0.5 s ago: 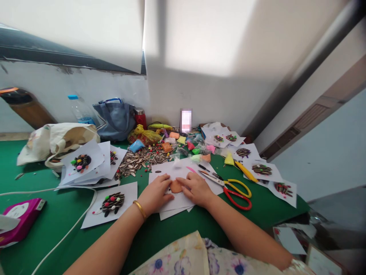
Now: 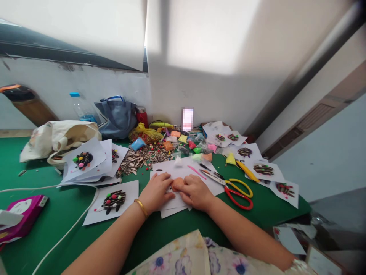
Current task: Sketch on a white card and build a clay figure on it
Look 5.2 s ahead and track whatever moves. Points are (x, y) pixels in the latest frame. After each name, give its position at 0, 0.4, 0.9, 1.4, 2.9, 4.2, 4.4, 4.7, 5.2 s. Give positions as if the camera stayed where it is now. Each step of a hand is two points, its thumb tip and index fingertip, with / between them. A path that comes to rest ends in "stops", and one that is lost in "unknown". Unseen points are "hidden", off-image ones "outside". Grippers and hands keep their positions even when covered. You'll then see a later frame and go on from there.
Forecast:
right hand: (182, 194)/(175, 188) (180, 196)/(174, 189) (178, 194)/(173, 188) (175, 192)/(172, 188) (185, 182)/(180, 178) (189, 189)/(180, 183) (188, 193)/(181, 190) (189, 191)/(183, 188) (190, 189)/(184, 185)

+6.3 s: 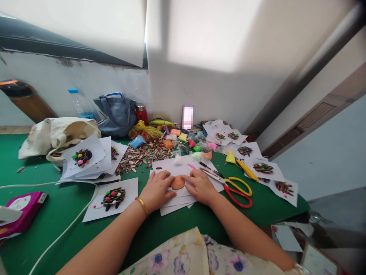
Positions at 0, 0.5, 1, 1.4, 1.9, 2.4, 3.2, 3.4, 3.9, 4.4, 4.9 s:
small orange clay strip: hidden hidden hidden hidden hidden (206, 169) (173, 175) stops
left hand: (174, 193)/(176, 178) (174, 193)/(176, 178) (173, 193)/(175, 177) (174, 193)/(175, 175) (174, 193)/(175, 174) (174, 193)/(175, 174) (172, 177)/(173, 176) (171, 178)/(172, 177) (173, 177)/(172, 178) stops
right hand: (186, 185)/(181, 176) (185, 183)/(180, 176) (184, 192)/(176, 187) (180, 195)/(172, 186) (206, 169)/(205, 168) (206, 169)/(205, 171) (176, 176)/(173, 175) (176, 179)/(175, 173) (177, 179)/(175, 175) (178, 177)/(177, 177) (177, 177)/(174, 182)

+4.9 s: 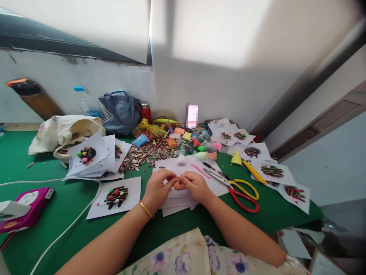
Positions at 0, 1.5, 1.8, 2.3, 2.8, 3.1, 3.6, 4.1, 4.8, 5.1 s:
left hand: (178, 179)/(175, 179) (179, 183)/(181, 181) (180, 182)/(178, 183) (179, 182)/(179, 183) (180, 181)/(178, 183) (178, 181)/(177, 182) (167, 176)/(172, 169) (172, 180)/(178, 175) (176, 178)/(176, 180) (159, 163)/(173, 166)
right hand: (180, 178)/(177, 183) (180, 179)/(178, 184) (179, 180)/(178, 183) (180, 179)/(178, 182) (179, 179)/(178, 181) (181, 178)/(178, 181) (184, 174)/(183, 174) (182, 175)/(179, 175) (180, 176)/(178, 177) (178, 176)/(176, 176)

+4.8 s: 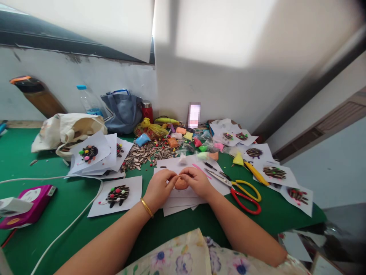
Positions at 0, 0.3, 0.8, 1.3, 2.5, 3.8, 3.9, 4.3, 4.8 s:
left hand: (178, 177)/(178, 179) (161, 162)/(174, 166) (146, 164)/(167, 159) (141, 163)/(166, 157) (147, 163)/(173, 160) (172, 181)/(181, 173) (173, 181)/(181, 174) (179, 181)/(184, 175) (180, 183)/(184, 174)
right hand: (181, 176)/(180, 176) (179, 176)/(178, 175) (156, 207)/(157, 176) (155, 219)/(154, 179) (162, 202)/(161, 171) (184, 173)/(183, 173) (184, 174)/(183, 173) (186, 174)/(184, 174) (190, 174)/(185, 175)

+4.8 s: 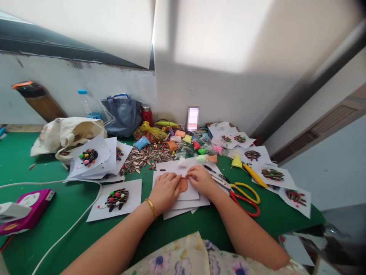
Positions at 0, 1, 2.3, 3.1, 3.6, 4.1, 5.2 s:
left hand: (180, 186)/(184, 177) (181, 186)/(184, 179) (184, 187)/(187, 182) (182, 186)/(183, 180) (179, 184)/(181, 180) (175, 182)/(180, 180) (170, 181)/(176, 178)
right hand: (189, 177)/(185, 178) (193, 181)/(183, 177) (196, 184)/(187, 181) (194, 184)/(184, 176) (189, 183)/(182, 179) (187, 184)/(180, 177) (182, 186)/(176, 180)

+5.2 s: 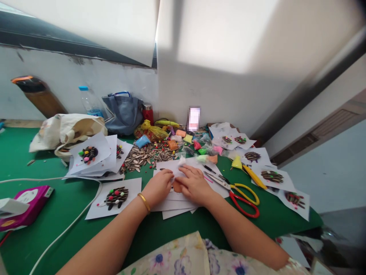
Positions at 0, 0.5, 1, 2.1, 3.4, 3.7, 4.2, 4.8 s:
right hand: (182, 186)/(176, 180) (189, 180)/(182, 175) (188, 183)/(180, 178) (193, 189)/(186, 180) (193, 193)/(185, 183) (193, 193)/(186, 184) (192, 192)/(185, 182) (189, 189)/(183, 181)

